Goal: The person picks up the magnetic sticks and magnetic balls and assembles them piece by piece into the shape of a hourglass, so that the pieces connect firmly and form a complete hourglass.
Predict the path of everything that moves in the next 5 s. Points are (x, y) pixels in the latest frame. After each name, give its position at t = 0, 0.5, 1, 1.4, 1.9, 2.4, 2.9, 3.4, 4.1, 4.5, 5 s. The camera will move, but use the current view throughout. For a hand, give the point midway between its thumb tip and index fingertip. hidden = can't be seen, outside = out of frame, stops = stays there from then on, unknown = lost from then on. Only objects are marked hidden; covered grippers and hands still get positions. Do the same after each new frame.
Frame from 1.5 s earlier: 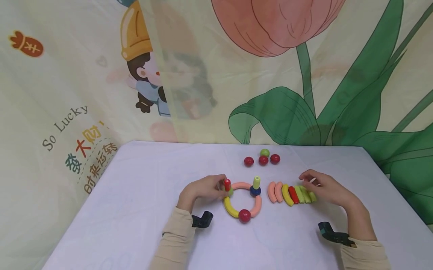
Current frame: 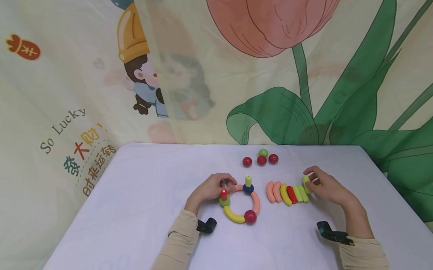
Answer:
light green magnetic stick: (307, 184) (304, 180) (297, 179) (293, 179) (288, 180) (283, 181) (276, 183) (270, 185) (264, 188) (260, 190) (258, 192)
right hand: (303, 181) (301, 177) (294, 176) (290, 176) (285, 177) (280, 179) (273, 181) (268, 184) (261, 187) (258, 189) (256, 191)

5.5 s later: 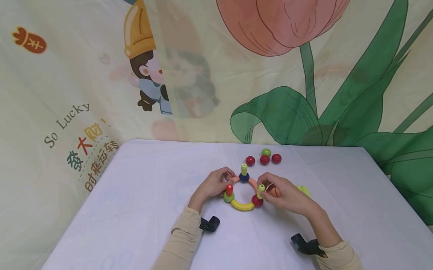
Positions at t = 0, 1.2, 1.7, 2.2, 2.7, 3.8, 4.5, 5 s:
right hand: (259, 191) (268, 183) (276, 170) (275, 159) (270, 151) (264, 153) (267, 151) (267, 157)

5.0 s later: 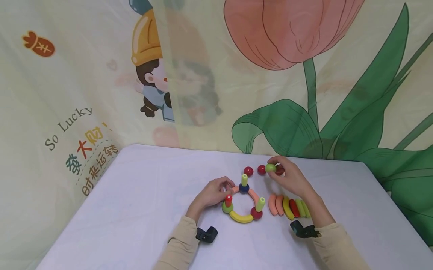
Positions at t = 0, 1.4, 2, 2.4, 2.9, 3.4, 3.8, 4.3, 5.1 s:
light green magnetic stick: (260, 204) (260, 204) (260, 204) (259, 204) (255, 204) (251, 203) stops
light green magnetic ball: (271, 168) (266, 186) (265, 195) (264, 194) (255, 193) (248, 192) (247, 192) stops
left hand: (233, 190) (233, 191) (228, 189) (225, 203) (231, 204) (233, 204) (234, 204) (234, 204) (236, 184)
right hand: (268, 169) (265, 189) (263, 197) (257, 202) (252, 206) (249, 207) stops

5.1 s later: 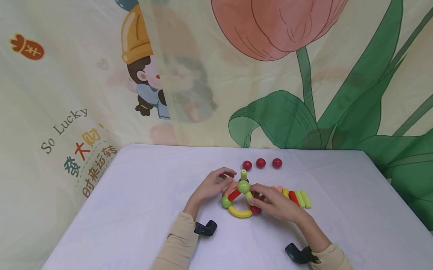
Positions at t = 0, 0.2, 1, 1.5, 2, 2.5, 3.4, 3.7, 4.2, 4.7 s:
left hand: (234, 178) (239, 175) (243, 182) (242, 185) (241, 185) (238, 184) stops
right hand: (247, 200) (247, 200) (247, 199) (248, 199) (249, 198) (249, 198) (271, 191) (276, 189) (288, 188) (298, 191)

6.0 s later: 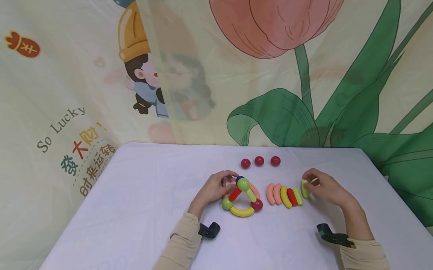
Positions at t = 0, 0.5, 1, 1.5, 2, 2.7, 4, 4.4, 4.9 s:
light green magnetic stick: (305, 189) (301, 181) (298, 176) (291, 173) (286, 172) (275, 173) (259, 174) (254, 175) (254, 176)
right hand: (302, 184) (300, 176) (298, 172) (292, 169) (287, 170) (277, 170) (262, 173) (257, 174) (269, 175)

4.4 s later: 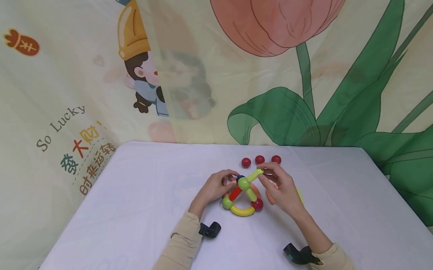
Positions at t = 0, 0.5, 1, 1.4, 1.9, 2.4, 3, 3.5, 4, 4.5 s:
magnetic ring assembly with balls and upright sticks: (242, 198) (242, 198) (237, 199) (236, 200) (235, 202) (236, 205) (237, 205) (239, 203) (240, 200) (240, 200)
light green magnetic ball: (244, 184) (244, 183) (237, 185) (236, 186) (236, 187) (238, 191) (237, 191) (240, 189) (242, 185) (241, 185)
light green magnetic stick: (254, 175) (255, 175) (245, 174) (244, 173) (240, 173) (238, 176) (238, 176) (237, 174) stops
light green magnetic stick: (300, 197) (300, 197) (300, 197) (300, 197) (300, 197) (300, 197) (298, 196) (298, 190) (293, 181) (284, 175)
left hand: (236, 181) (237, 180) (230, 183) (229, 187) (229, 192) (225, 199) (232, 188) stops
right hand: (257, 174) (270, 174) (286, 179) (289, 177) (291, 183) (293, 186) (292, 194) (294, 187) (292, 175) (284, 171)

